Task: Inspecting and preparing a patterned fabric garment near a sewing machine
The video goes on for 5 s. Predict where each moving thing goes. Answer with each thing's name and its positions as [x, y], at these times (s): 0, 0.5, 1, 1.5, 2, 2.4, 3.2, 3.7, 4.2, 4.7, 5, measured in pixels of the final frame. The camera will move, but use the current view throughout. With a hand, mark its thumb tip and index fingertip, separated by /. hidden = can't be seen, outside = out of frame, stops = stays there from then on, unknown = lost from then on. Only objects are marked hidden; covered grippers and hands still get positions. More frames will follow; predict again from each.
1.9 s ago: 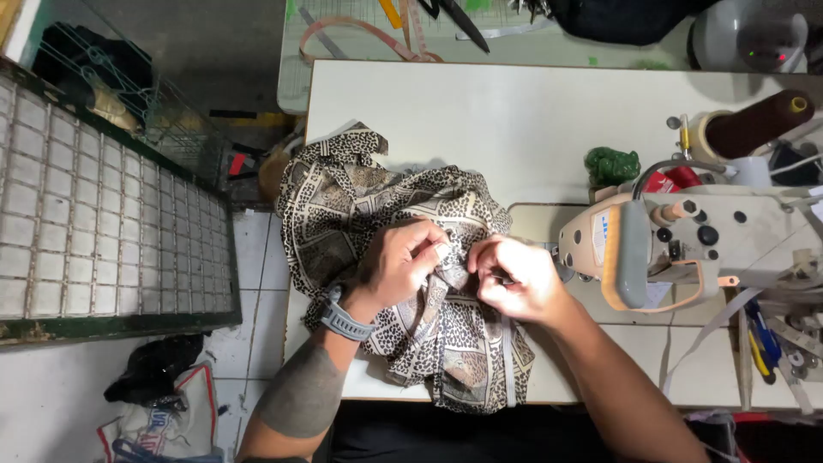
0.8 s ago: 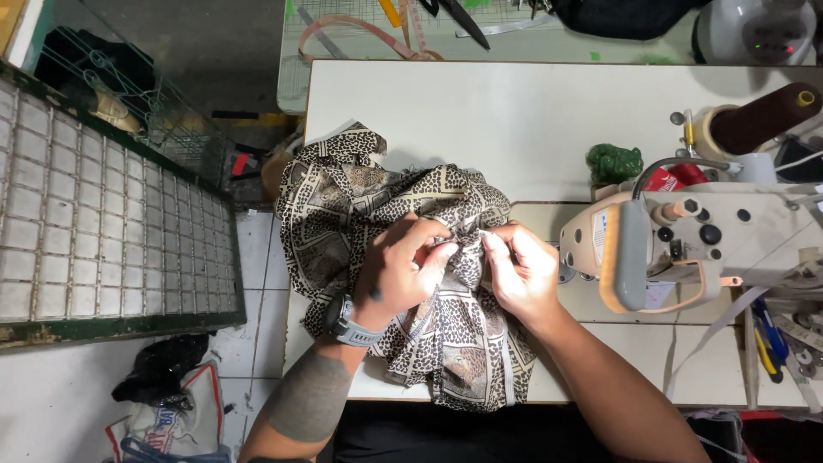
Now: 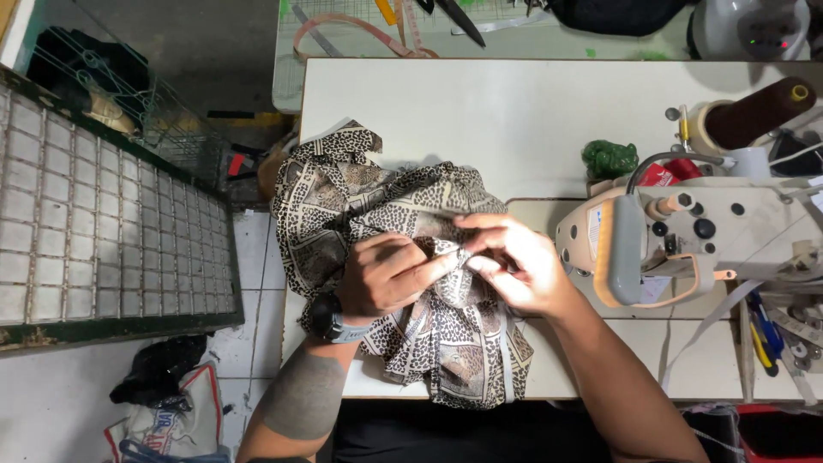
left hand: [430, 256]/[454, 262] [439, 265]/[451, 257] [444, 261]/[452, 257] [440, 266]/[454, 262] [444, 279]/[444, 278] [441, 281]/[442, 277] [452, 276]/[452, 276] [451, 286]/[454, 277] [453, 293]/[456, 285] stops
right hand: [471, 261]/[467, 250] [475, 259]/[476, 257] [480, 273]/[480, 269] [468, 266]/[467, 265] [469, 260]/[463, 260] [475, 254]/[474, 259] [472, 264]/[471, 264] [468, 268]/[465, 266] [471, 264]/[469, 268] [461, 274]/[464, 276] [465, 271]/[465, 268]

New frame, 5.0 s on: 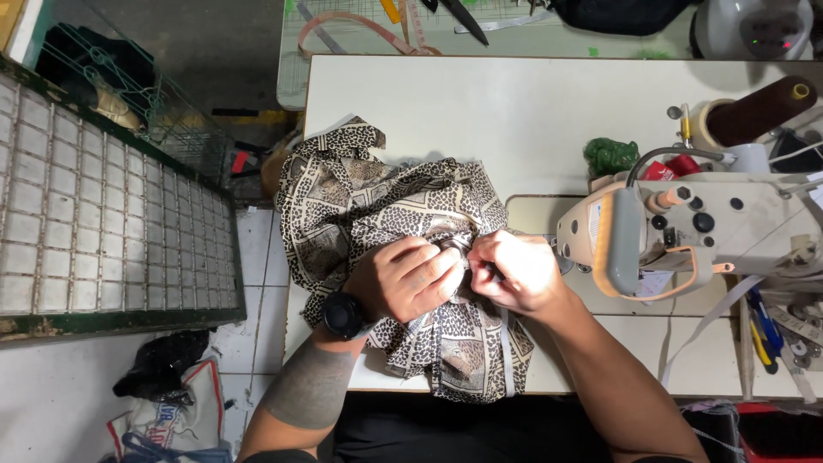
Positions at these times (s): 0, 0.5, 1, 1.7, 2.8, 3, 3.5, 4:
small dark thread snips: hidden hidden hidden hidden [501, 221] [484, 244] [467, 242] [468, 242]
left hand: [451, 286]/[459, 272] [448, 285]/[456, 271] [446, 282]/[455, 271] [434, 231]/[440, 222] [448, 234]/[454, 237] stops
right hand: [468, 264]/[468, 262] [484, 250]/[487, 257] [500, 243]/[498, 253] [443, 278]/[467, 220] [489, 228]/[501, 200] [488, 258]/[485, 247] [461, 250]/[463, 230] [464, 248]/[464, 228]

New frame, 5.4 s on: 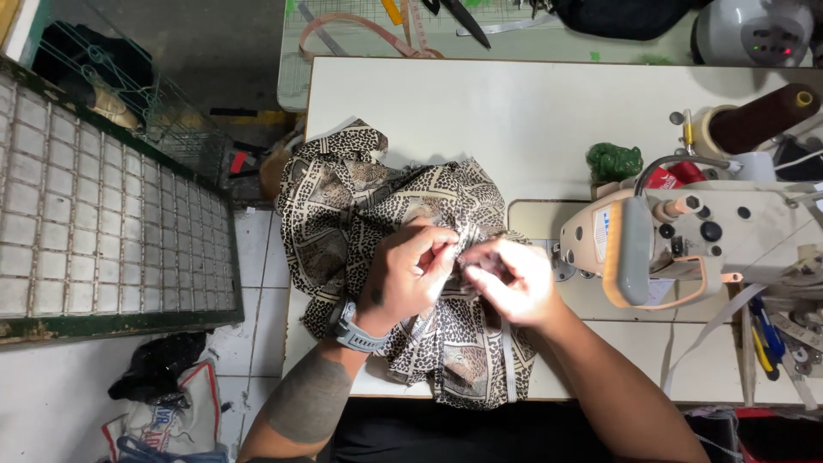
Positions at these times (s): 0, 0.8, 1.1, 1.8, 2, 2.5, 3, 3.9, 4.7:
small dark thread snips: hidden [510, 261] hidden hidden hidden hidden hidden [473, 254] [475, 252]
left hand: [452, 248]/[458, 248] [444, 253]/[455, 251] [446, 271]/[461, 269] [450, 277]/[457, 275] [449, 278]/[457, 270] [440, 239]/[449, 239] [448, 244]/[457, 253] [448, 238]/[450, 243] [451, 241]/[452, 246]
right hand: [464, 266]/[464, 258] [481, 250]/[476, 249] [492, 292]/[479, 269] [498, 253]/[489, 259] [496, 262]/[482, 271] [444, 293]/[467, 235] [480, 235]/[473, 241] [463, 261]/[465, 234] [465, 256]/[470, 238]

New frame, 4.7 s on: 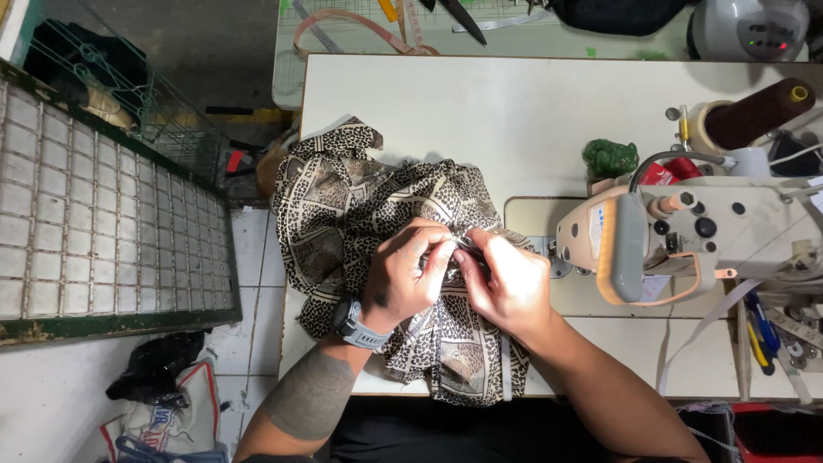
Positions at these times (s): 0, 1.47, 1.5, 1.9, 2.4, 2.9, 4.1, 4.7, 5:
small dark thread snips: [472, 251] hidden hidden hidden [517, 262] [523, 260] hidden hidden hidden
left hand: [448, 240]/[450, 244] [450, 244]/[453, 251] [451, 246]/[454, 250] [446, 248]/[462, 251] [453, 246]/[461, 250] [457, 248]/[462, 253] [454, 246]/[461, 257] stops
right hand: [463, 254]/[467, 237] [470, 239]/[474, 242] [469, 241]/[472, 242] [474, 248]/[470, 221] [485, 243]/[484, 229] [495, 249]/[491, 249] [480, 250]/[477, 250] [488, 259]/[486, 256] [473, 264]/[471, 250]

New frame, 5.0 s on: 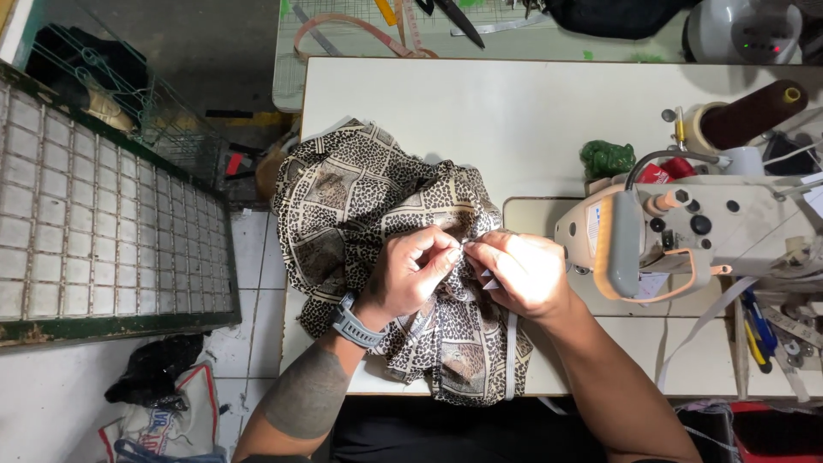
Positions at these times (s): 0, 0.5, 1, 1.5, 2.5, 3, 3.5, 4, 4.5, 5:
small dark thread snips: hidden hidden hidden hidden [470, 244] [469, 245] [486, 249] [502, 254] [457, 317] [481, 256]
left hand: [457, 250]/[457, 261] [457, 249]/[459, 261] [447, 240]/[455, 247] [450, 243]/[455, 250] [444, 238]/[450, 241] [448, 240]/[454, 245] [450, 239]/[453, 246] [454, 252]/[456, 254] [423, 251]/[424, 253] [447, 248]/[455, 244]
right hand: [472, 262]/[470, 249] [484, 274]/[485, 254] [443, 273]/[467, 245] [477, 232]/[478, 244] [469, 249]/[469, 235] [464, 250]/[467, 236] [459, 253]/[471, 215] [474, 241]/[478, 244] [444, 302]/[440, 291] [486, 259]/[488, 244]

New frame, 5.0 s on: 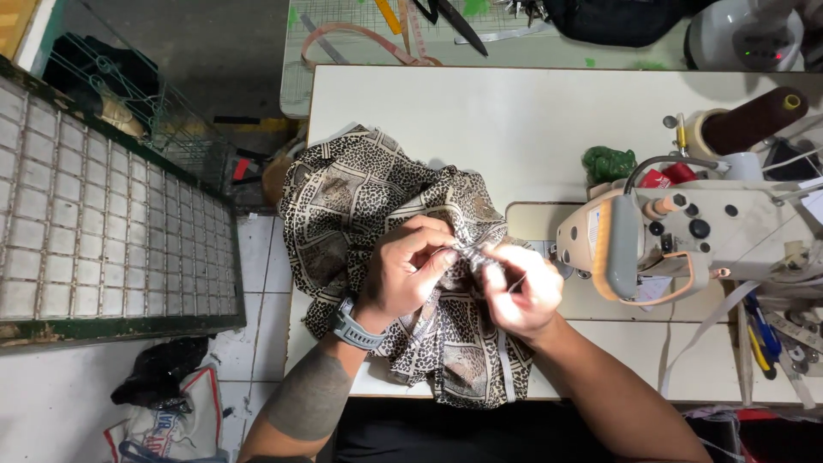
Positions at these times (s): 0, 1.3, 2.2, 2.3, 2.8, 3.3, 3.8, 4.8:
small dark thread snips: [484, 260] hidden hidden hidden [511, 272] hidden hidden hidden
left hand: [449, 252]/[457, 248] [430, 243]/[437, 245] [448, 280]/[453, 278] [448, 280]/[454, 279] [449, 271]/[452, 273] [466, 262]/[456, 255] [471, 264]/[458, 265] [451, 258]/[452, 263]
right hand: [488, 263]/[490, 248] [479, 241]/[488, 224] [466, 267]/[459, 260] [466, 268]/[462, 265] [490, 261]/[483, 268] [491, 252]/[490, 258] [483, 269]/[478, 276] [482, 240]/[476, 257]

